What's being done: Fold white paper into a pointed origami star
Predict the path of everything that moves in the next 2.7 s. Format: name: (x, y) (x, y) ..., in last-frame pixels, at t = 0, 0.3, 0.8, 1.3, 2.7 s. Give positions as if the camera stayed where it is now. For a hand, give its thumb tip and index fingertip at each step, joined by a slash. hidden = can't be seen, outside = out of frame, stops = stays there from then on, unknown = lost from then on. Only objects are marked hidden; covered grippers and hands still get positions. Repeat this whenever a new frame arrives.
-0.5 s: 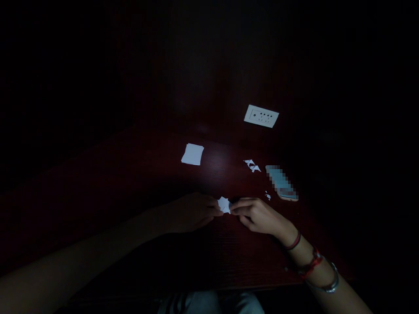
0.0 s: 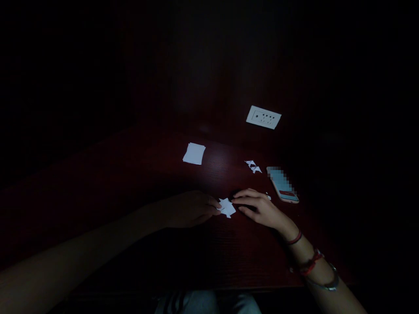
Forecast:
right hand: (242, 208)/(232, 203) (238, 215)/(225, 216) (237, 216)/(224, 215) (239, 216)/(226, 218) (235, 219)/(227, 209)

